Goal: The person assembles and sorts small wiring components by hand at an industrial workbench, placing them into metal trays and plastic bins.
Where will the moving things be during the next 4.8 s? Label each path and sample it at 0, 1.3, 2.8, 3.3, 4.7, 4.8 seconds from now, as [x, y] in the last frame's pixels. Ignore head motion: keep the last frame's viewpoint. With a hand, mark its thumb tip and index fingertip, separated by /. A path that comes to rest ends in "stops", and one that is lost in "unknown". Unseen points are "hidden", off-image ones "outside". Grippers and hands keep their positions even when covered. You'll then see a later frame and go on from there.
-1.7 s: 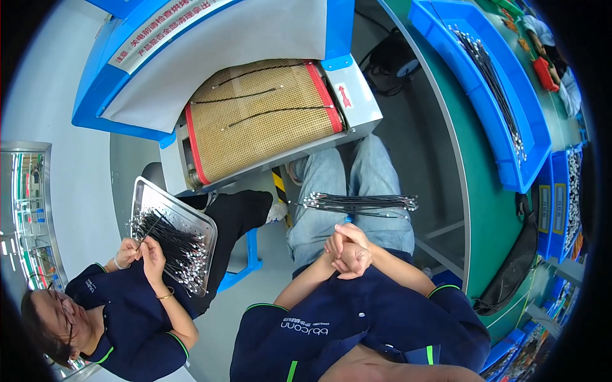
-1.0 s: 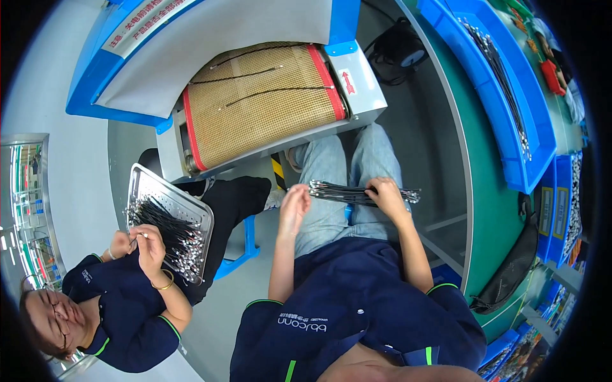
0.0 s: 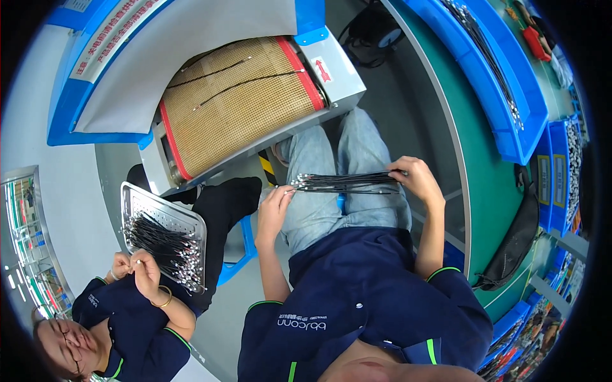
bundle of black cables: [348, 181] [379, 185] [401, 185] [382, 183] stops
black cable with metal ends: hidden [378, 182] [391, 184] [377, 181] [335, 178] [335, 178]
left hand: [290, 193]/[291, 187] [348, 198]/[347, 192] [347, 190]/[348, 186] [359, 182]/[357, 173] [305, 182]/[306, 176] [304, 182]/[305, 177]
right hand: [393, 173]/[391, 168] [371, 191]/[368, 186] [391, 186]/[387, 178] [378, 185]/[379, 178] [388, 176]/[389, 174] [388, 175]/[389, 174]

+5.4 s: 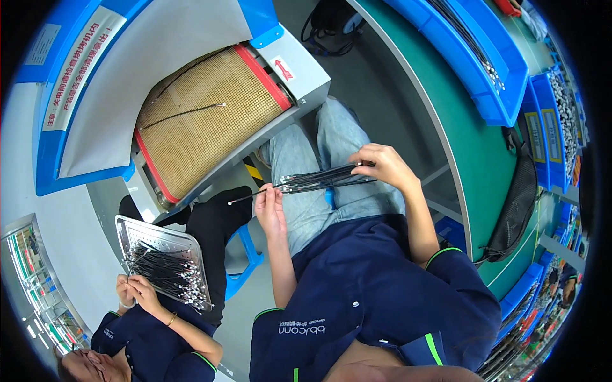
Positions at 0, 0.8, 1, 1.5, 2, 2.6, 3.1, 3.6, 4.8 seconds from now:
bundle of black cables: [330, 178] [314, 185] [315, 183] [316, 184] [331, 180] [338, 180] [340, 177] [334, 181] [334, 182]
black cable with metal ends: [298, 179] [241, 139] [219, 120] [221, 117] [201, 86] stops
black cable with metal ends: hidden hidden hidden hidden hidden hidden hidden [340, 187] [336, 174]
left hand: [266, 188]/[267, 183] [298, 194]/[284, 168] [300, 195]/[293, 181] [292, 192]/[292, 183] [297, 188]/[296, 183] [315, 190]/[314, 185] [320, 191]/[321, 188] [313, 195]/[310, 191] [310, 175]/[309, 167]
right hand: [355, 170]/[356, 160] [253, 141]/[252, 136] [218, 121]/[217, 118] [229, 127]/[227, 119] [341, 173]/[337, 168] [337, 181]/[332, 176] [330, 190]/[329, 182] [325, 193]/[323, 188] [327, 177]/[326, 170]

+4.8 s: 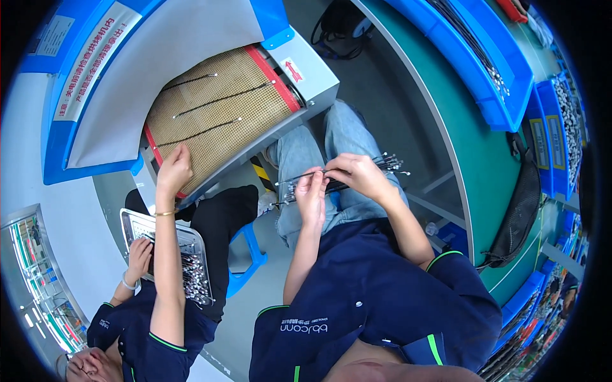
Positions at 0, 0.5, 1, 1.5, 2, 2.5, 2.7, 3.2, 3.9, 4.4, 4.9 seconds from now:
black cable with metal ends: [340, 170] [312, 166] [311, 167] [309, 170] [308, 168] [295, 165] [275, 155] [203, 121] [216, 97] stops
left hand: [316, 171]/[315, 163] [270, 180]/[272, 173] [269, 183]/[270, 176] [268, 185]/[269, 177] [264, 187]/[265, 179] [250, 188]/[248, 177] [288, 190]/[273, 172] [301, 210]/[293, 199] [301, 208]/[291, 198] [292, 203]/[290, 196] [286, 201]/[286, 194]
right hand: [332, 173]/[331, 166] [359, 159]/[359, 155] [356, 159]/[357, 156] [357, 163]/[359, 160] [365, 163]/[368, 154] [318, 173]/[320, 165] [292, 164]/[295, 156] [200, 127]/[205, 121] [273, 184]/[270, 176] [330, 188]/[332, 182] [355, 172]/[349, 167]

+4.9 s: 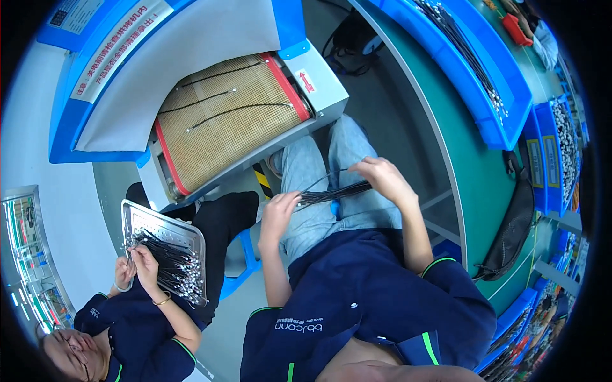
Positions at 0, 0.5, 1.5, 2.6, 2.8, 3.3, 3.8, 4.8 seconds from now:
black cable with metal ends: [340, 170] [359, 175] [361, 179] [359, 182] [354, 179] [335, 173] [330, 178] [305, 179]
left hand: [300, 200]/[299, 194] [312, 194]/[312, 188] [322, 194]/[319, 189] [320, 191]/[320, 187] [310, 192]/[309, 188] [277, 188]/[270, 179] [305, 177]/[304, 169] [281, 182]/[281, 177]
right hand: [363, 177]/[358, 173] [348, 184]/[340, 178] [347, 185]/[342, 179] [348, 185]/[344, 180] [349, 181]/[346, 176] [357, 173]/[357, 168] [331, 177]/[333, 172] [341, 171]/[342, 168]

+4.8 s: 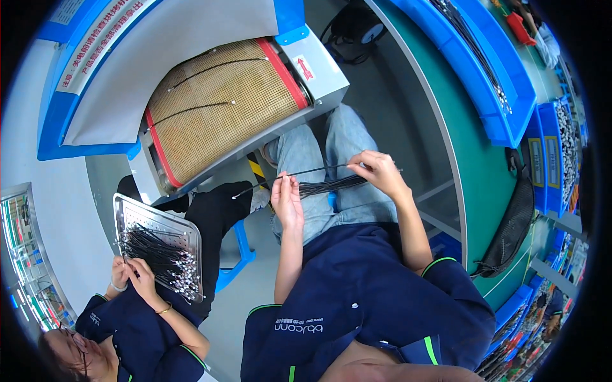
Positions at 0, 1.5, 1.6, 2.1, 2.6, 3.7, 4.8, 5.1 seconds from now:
bundle of black cables: [337, 184] [337, 184] [337, 184] [329, 186] [334, 186] [359, 184] [365, 183] [366, 183]
black cable with metal ends: [304, 171] [283, 161] [269, 158] [214, 115] [240, 92] stops
left hand: [282, 177]/[283, 171] [267, 176]/[267, 168] [277, 179]/[275, 170] [294, 202]/[295, 192] [304, 203]/[304, 196] [346, 187]/[341, 183] stops
right hand: [351, 166]/[352, 163] [307, 161]/[305, 155] [294, 154]/[292, 148] [233, 112]/[232, 106] [267, 122]/[265, 112] [366, 183]/[365, 178] unknown

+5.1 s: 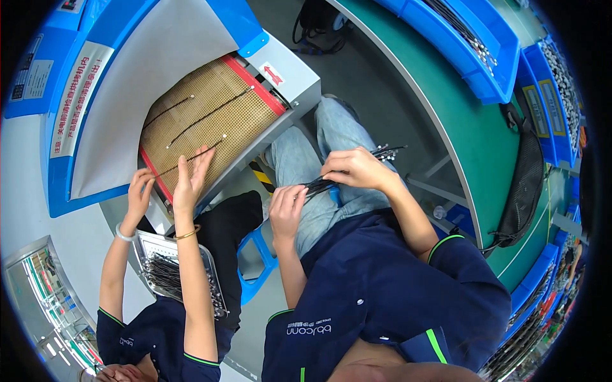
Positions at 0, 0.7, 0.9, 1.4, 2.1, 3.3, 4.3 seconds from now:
bundle of black cables: [335, 177] [334, 176] [329, 177] [322, 179] stops
black cable with metal ends: [346, 168] [339, 168] [332, 166] [313, 164] [285, 173] [283, 175] [250, 184]
left hand: [302, 188]/[299, 185] [298, 189]/[295, 185] [288, 190]/[285, 187] [272, 187]/[262, 180] [266, 184]/[265, 178] [255, 190]/[255, 183] [234, 195]/[232, 187]
right hand: [328, 177]/[326, 172] [324, 176]/[323, 172] [333, 168]/[329, 163] [319, 165]/[316, 159] [318, 164]/[319, 159] [326, 162]/[326, 157] [277, 174]/[276, 167]

